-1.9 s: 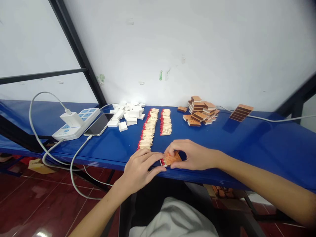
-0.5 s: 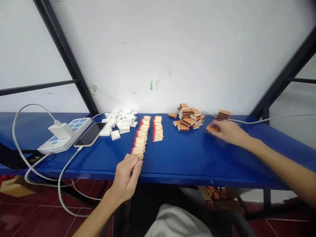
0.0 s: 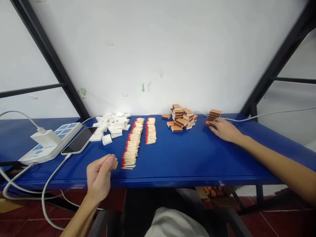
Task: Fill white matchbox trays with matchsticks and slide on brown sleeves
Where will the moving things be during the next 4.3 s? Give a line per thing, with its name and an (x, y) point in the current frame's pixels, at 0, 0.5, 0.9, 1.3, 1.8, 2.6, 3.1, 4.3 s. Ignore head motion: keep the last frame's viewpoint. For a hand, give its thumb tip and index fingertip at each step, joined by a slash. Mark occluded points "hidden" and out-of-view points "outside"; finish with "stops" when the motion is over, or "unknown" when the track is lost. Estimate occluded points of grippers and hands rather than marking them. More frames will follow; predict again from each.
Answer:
white matchbox tray: (107, 140) (107, 140) (104, 142) (101, 143) (148, 171) (151, 167) (150, 166) (156, 168)
brown matchbox sleeve: (177, 128) (177, 128) (177, 128) (175, 129) hidden hidden (175, 137) (175, 137)
left hand: (109, 155)/(102, 173) (109, 148)/(109, 148) (108, 147)/(107, 143) (103, 147)/(102, 149) (144, 181)/(145, 187) (155, 175)/(157, 176) (151, 175)/(153, 166) (150, 176)/(155, 165)
right hand: (209, 126)/(207, 124) (208, 126)/(206, 122) (193, 132)/(186, 129) (181, 137)/(175, 131) (175, 142)/(168, 139) (153, 141)/(148, 131) (151, 145)/(145, 136) (154, 149)/(148, 150)

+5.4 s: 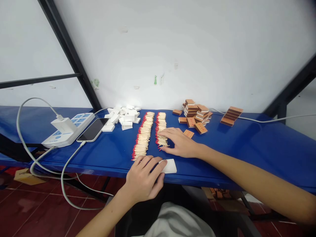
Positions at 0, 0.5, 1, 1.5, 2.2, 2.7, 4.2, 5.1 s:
right hand: (162, 149)/(157, 136) (164, 146)/(158, 140) (163, 145)/(159, 143) (170, 144)/(169, 144) (168, 146)/(170, 149) (166, 148)/(165, 148) (165, 154)/(166, 153) (166, 151)/(161, 151)

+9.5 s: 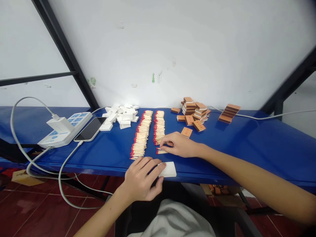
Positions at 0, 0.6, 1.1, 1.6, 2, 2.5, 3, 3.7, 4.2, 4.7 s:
right hand: (163, 148)/(164, 151) (165, 145)/(164, 147) (165, 143)/(160, 143) (164, 144)/(162, 145) (164, 145)/(163, 147) stops

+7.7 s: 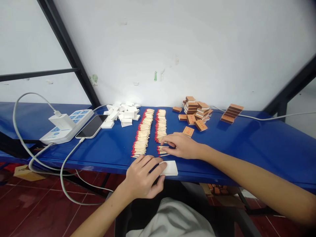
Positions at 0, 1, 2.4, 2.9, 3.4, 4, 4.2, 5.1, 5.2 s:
white matchbox tray: (169, 168) (169, 168) (168, 167) (168, 166) (164, 163) (163, 164) (163, 165) (160, 157) (160, 157)
small bunch of red-tipped matchsticks: (163, 151) (164, 150) (164, 150) (164, 150) (164, 149) (163, 160) (163, 162) (160, 157) (160, 157)
left hand: (161, 174)/(167, 165) (161, 174)/(167, 166) (160, 174)/(162, 170) (162, 172)/(163, 168) (158, 170)/(157, 168) (157, 170)/(156, 166) (157, 170)/(156, 166) (155, 164)/(159, 153) (155, 164)/(159, 151)
right hand: (162, 148)/(163, 147) (164, 146)/(164, 148) (164, 151)/(164, 153) (165, 151)/(165, 151) (165, 150)/(166, 151) (164, 163)/(163, 164) (163, 166)/(160, 166) (169, 147)/(171, 149) (167, 151)/(169, 154)

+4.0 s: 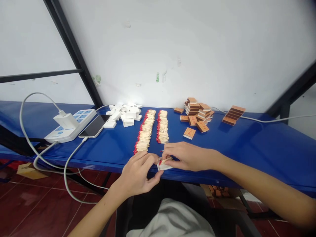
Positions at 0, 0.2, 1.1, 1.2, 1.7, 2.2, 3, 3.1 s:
white matchbox tray: (164, 165) (164, 165) (162, 157) stops
left hand: (159, 170)/(157, 166) (159, 170)/(158, 166) (157, 164)/(161, 153) (157, 164)/(161, 151) (157, 164)/(162, 157) stops
right hand: (166, 163)/(165, 164) (165, 166)/(162, 166) (171, 147)/(172, 150) (169, 151)/(171, 154) (168, 159)/(161, 157) (167, 162)/(163, 159) (170, 160)/(167, 160) (170, 160)/(168, 161)

